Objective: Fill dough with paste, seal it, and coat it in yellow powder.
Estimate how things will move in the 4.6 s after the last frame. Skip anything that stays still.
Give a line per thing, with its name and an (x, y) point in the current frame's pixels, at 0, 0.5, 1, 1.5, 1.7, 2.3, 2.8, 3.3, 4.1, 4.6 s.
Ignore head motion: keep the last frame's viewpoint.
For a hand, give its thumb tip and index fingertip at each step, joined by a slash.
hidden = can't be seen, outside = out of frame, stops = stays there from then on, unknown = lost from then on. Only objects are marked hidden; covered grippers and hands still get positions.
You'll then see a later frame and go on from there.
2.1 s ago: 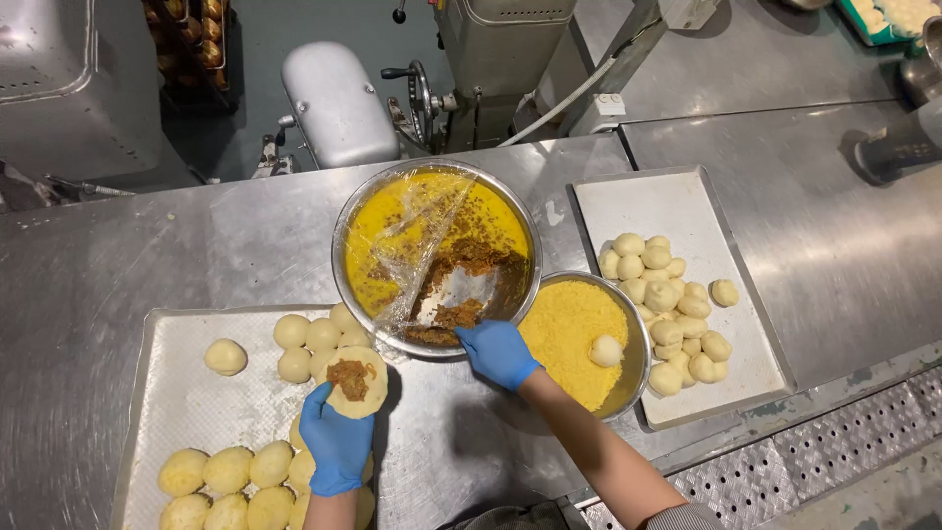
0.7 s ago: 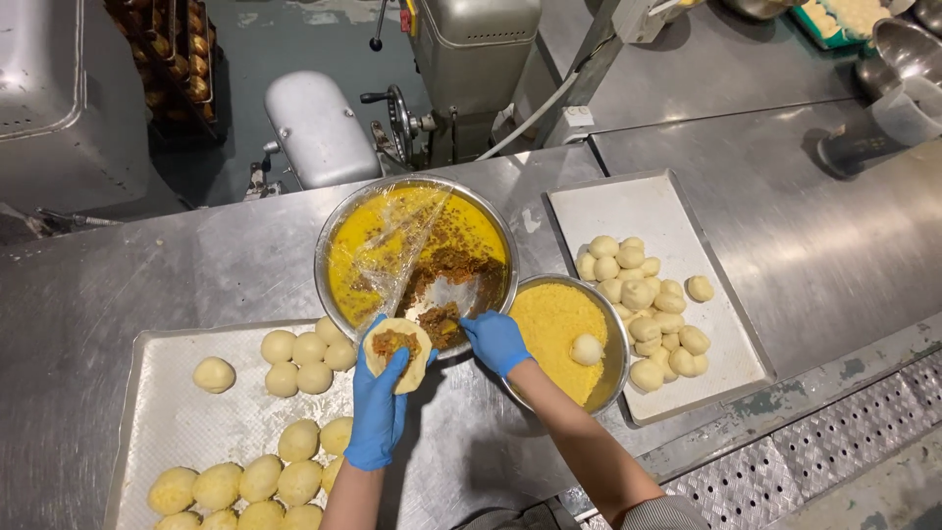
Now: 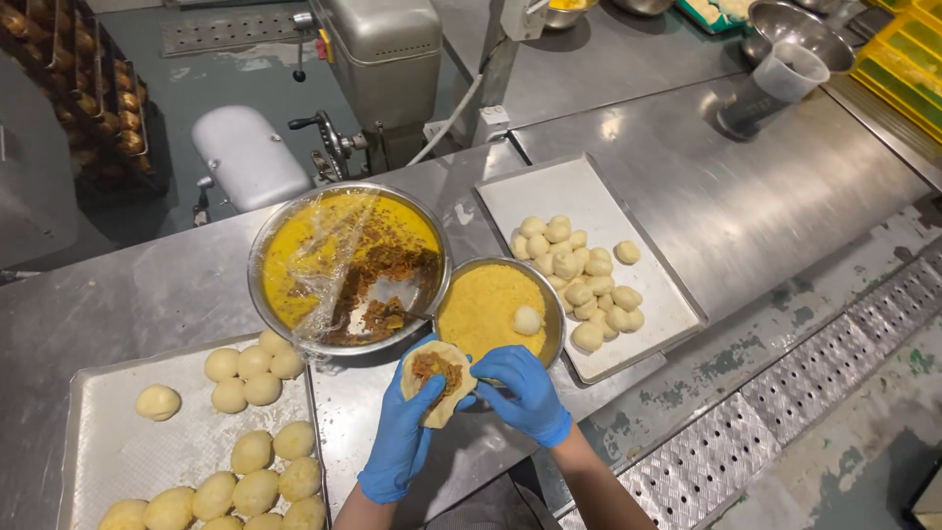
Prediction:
dough bun with paste filling: (437, 380) (509, 410) (511, 427) (497, 449) (505, 432) (515, 411) (516, 412) (526, 418) (538, 412) (525, 432)
left hand: (438, 379)/(435, 347) (511, 409)/(510, 367) (501, 429)/(517, 375) (506, 417)/(515, 404) (506, 409)/(524, 404) (501, 410)/(516, 393) (504, 414)/(501, 395) (517, 408)/(520, 399) (529, 417)/(542, 379) (521, 389)/(555, 395)
right hand: (476, 389)/(477, 367) (531, 411)/(530, 381) (533, 431)/(524, 411) (518, 449)/(513, 436) (536, 428)/(531, 414) (535, 418)/(534, 395) (534, 425)/(530, 412) (533, 430)/(528, 414) (539, 425)/(544, 390) (538, 425)/(535, 412)

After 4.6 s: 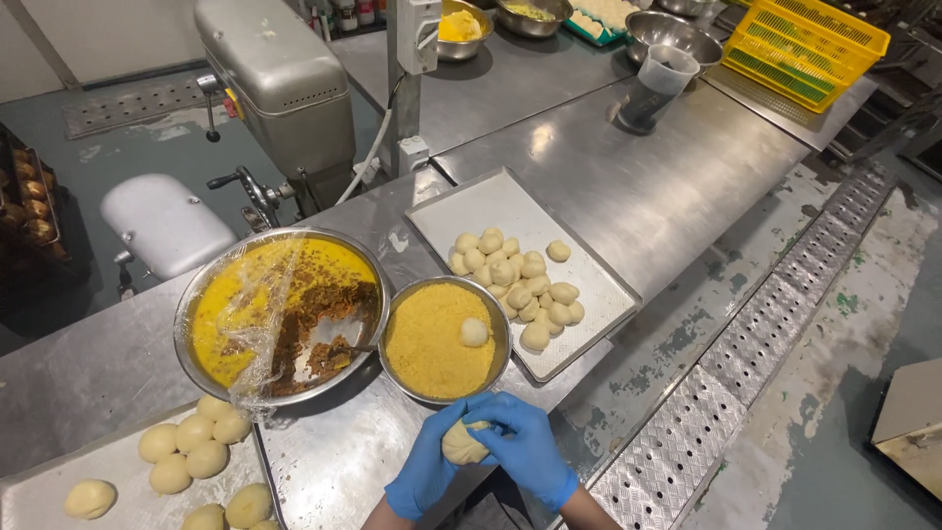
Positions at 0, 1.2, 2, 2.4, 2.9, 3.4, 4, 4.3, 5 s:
dough bun with paste filling: (465, 440) (470, 430) (468, 399) (461, 389) (463, 408) (476, 410) (424, 353) (425, 368) (424, 372)
round sealed dough bun: (473, 331) (473, 331) (473, 331) (473, 331) (473, 331) (473, 331) (471, 318) (474, 329) (447, 368)
left hand: (457, 399)/(492, 399) (452, 392)/(477, 406) (443, 389)/(458, 377) (453, 381)/(455, 362) (437, 387)/(456, 372) (465, 421)/(461, 403) (420, 366)/(419, 340) (424, 378)/(433, 350) (419, 385)/(429, 357)
right hand: (475, 430)/(471, 418) (480, 441)/(464, 406) (470, 435)/(463, 399) (477, 451)/(469, 413) (474, 433)/(470, 414) (480, 399)/(483, 381) (484, 344)/(472, 313) (481, 345)/(473, 314) (453, 384)/(441, 350)

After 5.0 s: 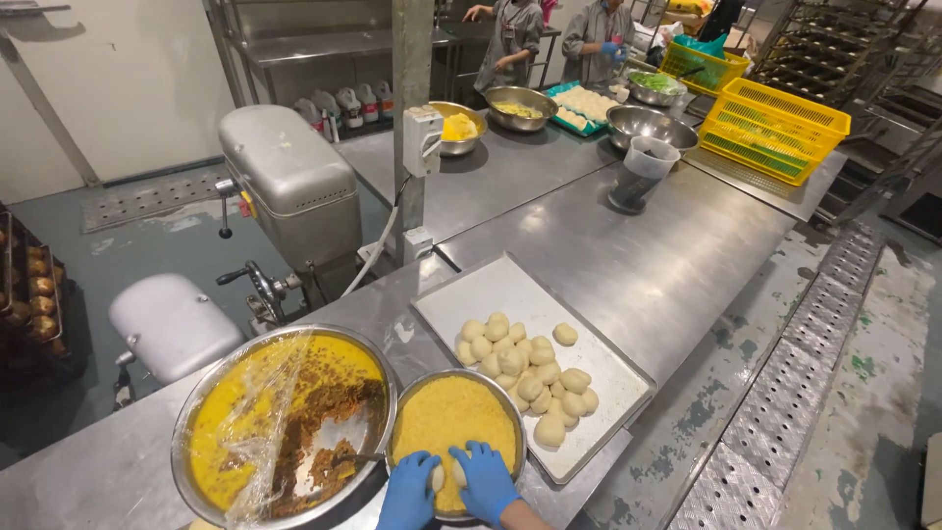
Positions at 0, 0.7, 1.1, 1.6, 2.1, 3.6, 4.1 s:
left hand: (429, 491)/(439, 458) outside/(431, 517) outside outside outside outside/(493, 510) outside/(499, 512)
right hand: (466, 489)/(452, 450) (458, 521)/(464, 479) (467, 524)/(420, 526) outside (452, 528)/(435, 529) (507, 518)/(512, 509) outside/(507, 496)

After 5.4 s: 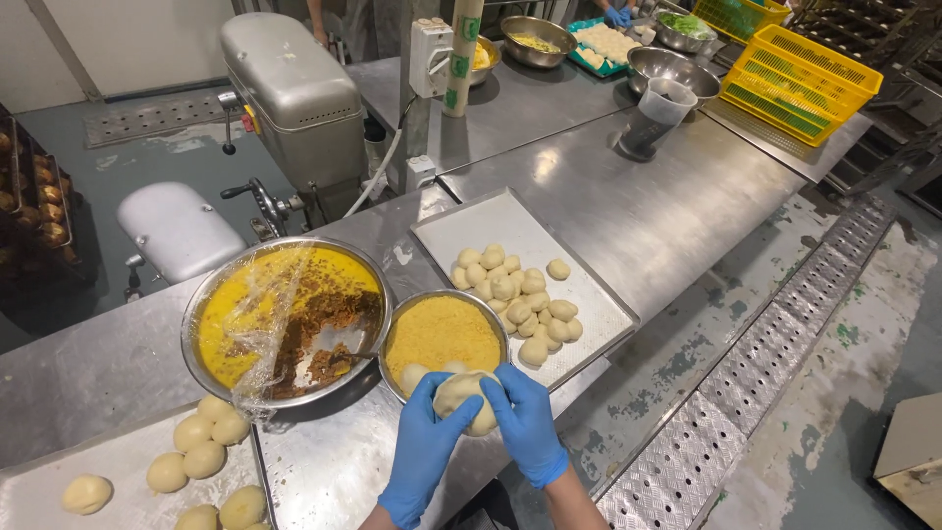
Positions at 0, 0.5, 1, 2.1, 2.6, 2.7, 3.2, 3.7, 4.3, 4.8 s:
pale dough piece: (467, 400) (467, 402) (469, 400) (474, 399) (468, 415) (470, 418) (466, 418) (466, 418) (472, 434) (453, 411)
left hand: (473, 402)/(463, 382) (467, 396)/(461, 380) (472, 400)/(462, 372) (456, 376)/(459, 369) (450, 367)/(453, 396) (457, 370)/(453, 399) (439, 371)/(461, 397) (436, 373)/(455, 396) (448, 394)/(464, 416) (446, 395)/(446, 384)
right hand: (485, 382)/(491, 387) (492, 378)/(501, 390) (508, 373)/(497, 382) (504, 376)/(502, 397) (485, 386)/(487, 396) (480, 387)/(483, 403) (470, 393)/(481, 408) (470, 394)/(479, 407) (491, 391)/(483, 416) (475, 439)/(479, 406)

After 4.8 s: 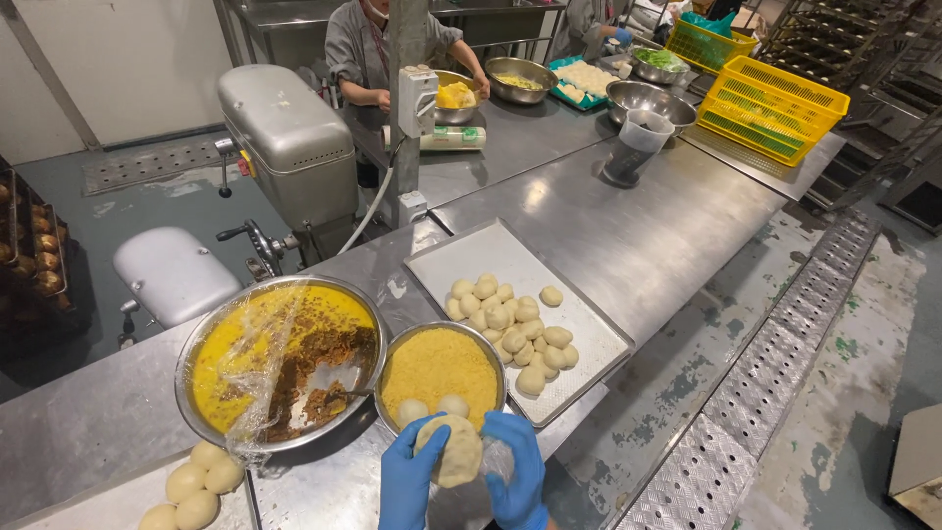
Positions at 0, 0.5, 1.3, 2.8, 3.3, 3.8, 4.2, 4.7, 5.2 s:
pale dough piece: (450, 449) (467, 466) (452, 450) (381, 484) (319, 500) (302, 487) (291, 484) (285, 485) (282, 486)
metal spoon: (355, 393) (355, 393) (355, 393) (355, 393) (336, 385) (339, 381) (313, 398) (336, 383) (330, 395)
left hand: (443, 432)/(442, 421) (460, 443)/(455, 420) (459, 453)/(467, 427) (381, 495)/(393, 463) (321, 510)/(312, 485) (291, 499)/(295, 475) (278, 495)/(287, 471) (272, 496)/(282, 475) (270, 498)/(280, 477)
right hand: (471, 477)/(475, 442) (474, 434)/(472, 426) (456, 453)/(451, 417) (372, 482)/(374, 435) (351, 389)/(349, 383) (345, 374)/(351, 378) (320, 391)/(319, 388) (345, 385)/(348, 387) (333, 394)/(336, 395)

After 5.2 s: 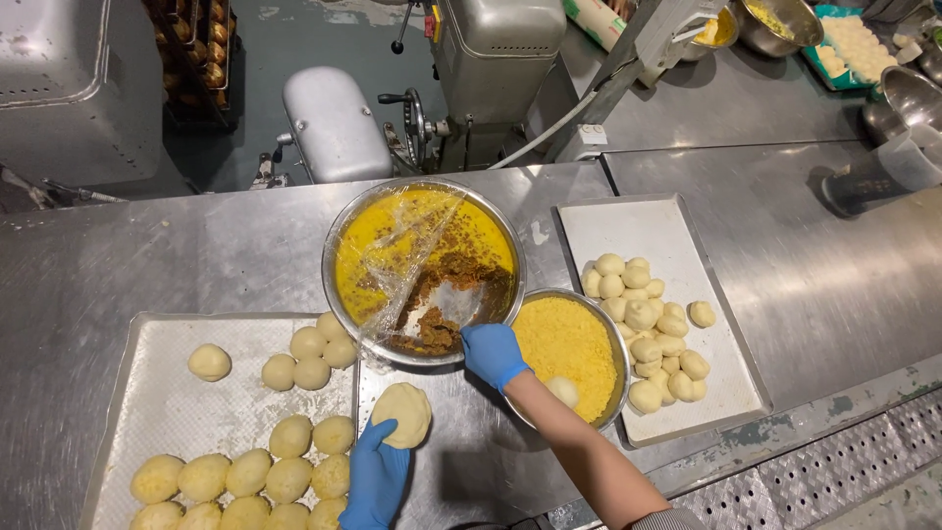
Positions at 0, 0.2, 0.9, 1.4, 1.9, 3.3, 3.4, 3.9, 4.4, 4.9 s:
pale dough piece: (400, 414) (405, 411) (429, 371) (461, 340) (454, 336) (477, 367) (493, 379) (568, 456) (602, 512) (577, 503)
metal spoon: (455, 330) (447, 337) (481, 318) (474, 328) (465, 345) (480, 330) stops
left hand: (390, 424)/(398, 400) (392, 419)/(401, 393) (409, 369)/(422, 348) (428, 332)/(449, 309) (426, 332)/(441, 307) (476, 367)/(471, 334) (490, 380)/(486, 345) (573, 464)/(577, 421) (599, 513)/(634, 465) (574, 494)/(568, 448)
right hand: (467, 339)/(468, 341) (459, 343)/(457, 340) (511, 332)/(504, 327) (512, 374)/(509, 348) (502, 402)/(502, 377) (510, 377)/(510, 360) (532, 393)/(532, 376) (596, 466)/(595, 438) (619, 517)/(625, 486) (601, 525)/(600, 501)

